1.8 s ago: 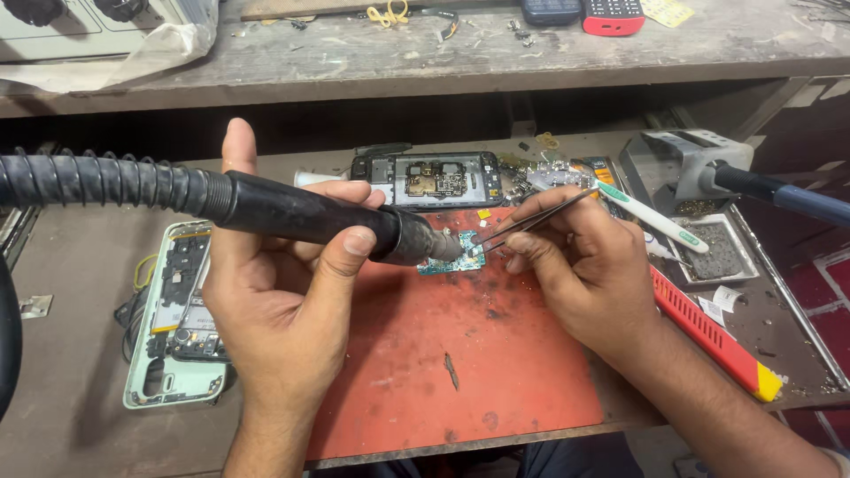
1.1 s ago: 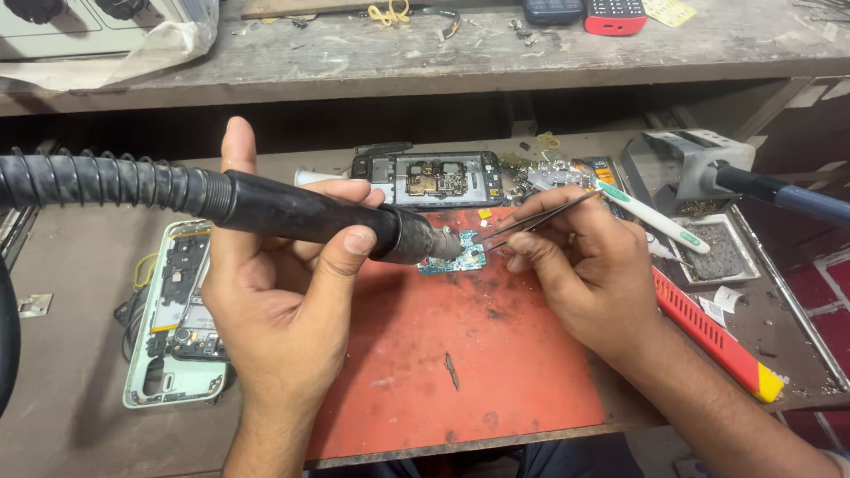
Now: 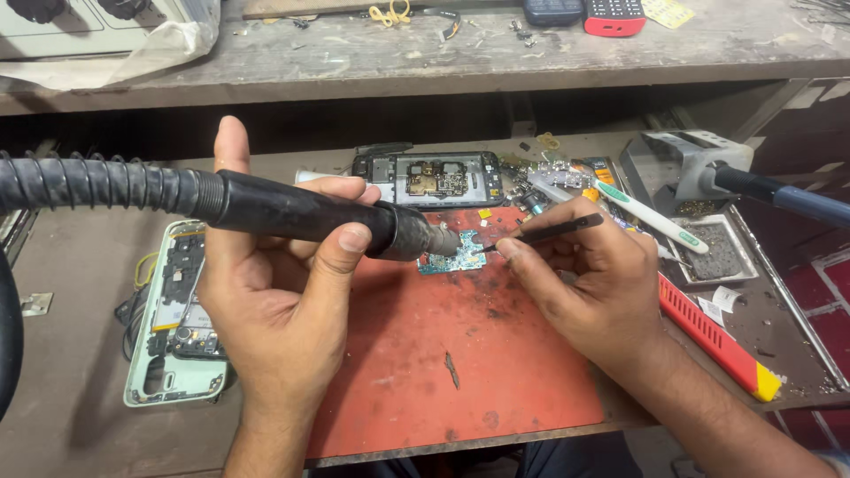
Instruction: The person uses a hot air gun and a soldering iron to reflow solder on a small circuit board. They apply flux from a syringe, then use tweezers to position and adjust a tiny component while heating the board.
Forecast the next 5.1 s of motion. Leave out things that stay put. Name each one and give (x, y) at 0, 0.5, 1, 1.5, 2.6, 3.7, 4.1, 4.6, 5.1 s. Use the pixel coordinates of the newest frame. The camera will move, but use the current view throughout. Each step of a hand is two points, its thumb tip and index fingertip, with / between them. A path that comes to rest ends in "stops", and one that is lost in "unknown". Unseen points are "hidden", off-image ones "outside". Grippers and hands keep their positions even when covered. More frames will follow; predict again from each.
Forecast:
metal tweezers: (545, 234) (543, 234) (542, 236) (547, 234) (544, 219) (580, 211) (581, 215) (579, 223) (575, 223)
left hand: (360, 222)/(234, 139) (362, 222)/(236, 139) (359, 221)/(233, 140) (358, 219)/(232, 136) (358, 220)/(232, 139) (358, 221)/(233, 141) (345, 219)/(210, 136) (352, 211)/(216, 133) (355, 218)/(225, 139)
right hand: (511, 244)/(527, 237) (511, 247)/(525, 237) (510, 247)/(524, 237) (512, 245)/(524, 234) (529, 235)/(528, 219) (566, 225)/(561, 214) (568, 224)/(577, 211) (553, 231)/(572, 222) (549, 234)/(567, 223)

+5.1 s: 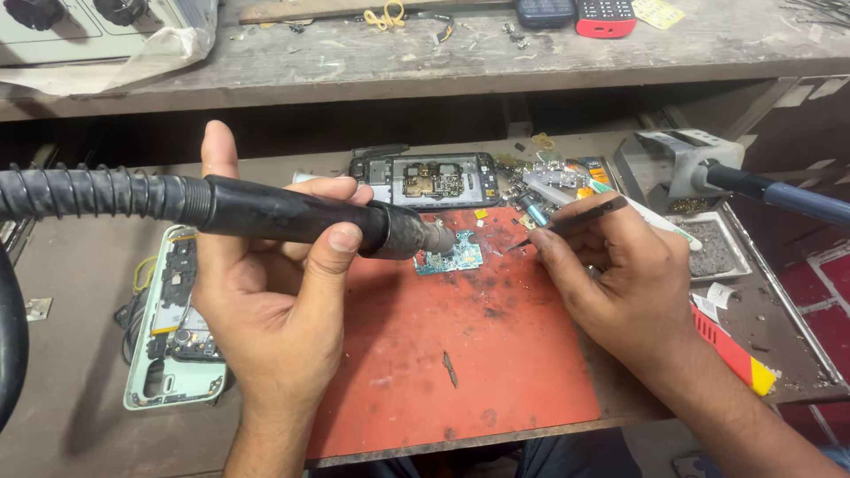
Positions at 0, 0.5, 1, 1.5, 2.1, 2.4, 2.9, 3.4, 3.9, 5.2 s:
black hot air gun: (301, 218) (316, 218) (314, 220) (309, 219) (306, 219) (306, 219) (305, 218) (311, 220) (323, 221) (311, 220)
metal tweezers: (568, 224) (550, 217) (562, 211) (570, 206) (575, 200) (572, 201) (572, 202) (576, 203) (553, 210) (528, 220)
left hand: (350, 222)/(221, 145) (360, 224)/(238, 144) (357, 226)/(235, 142) (355, 224)/(230, 146) (353, 222)/(229, 146) (354, 223)/(229, 145) (352, 223)/(227, 145) (356, 225)/(232, 144) (368, 231)/(245, 145) (357, 224)/(227, 138)
right hand: (542, 235)/(560, 224) (538, 230)/(539, 214) (548, 225)/(548, 211) (557, 223)/(556, 203) (563, 217)/(561, 194) (563, 217)/(560, 198) (561, 216)/(559, 199) (561, 216)/(561, 201) (536, 225)/(537, 205) (513, 234)/(516, 218)

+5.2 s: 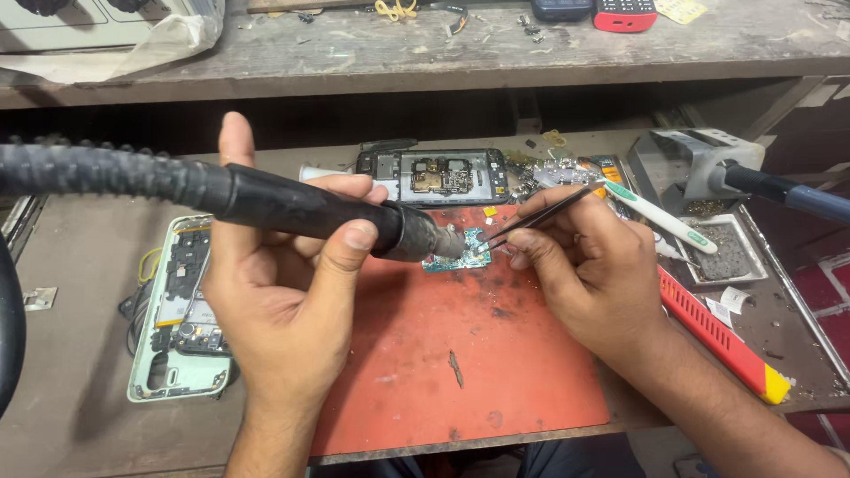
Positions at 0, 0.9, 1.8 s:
black hot air gun: (319, 212) (301, 212) (306, 212)
metal tweezers: (538, 216) (540, 218) (551, 232)
left hand: (365, 217)/(234, 127) (352, 216)/(212, 127) (360, 210)/(215, 118)
right hand: (522, 231)/(526, 214) (521, 232)/(522, 219) (529, 240)/(536, 234)

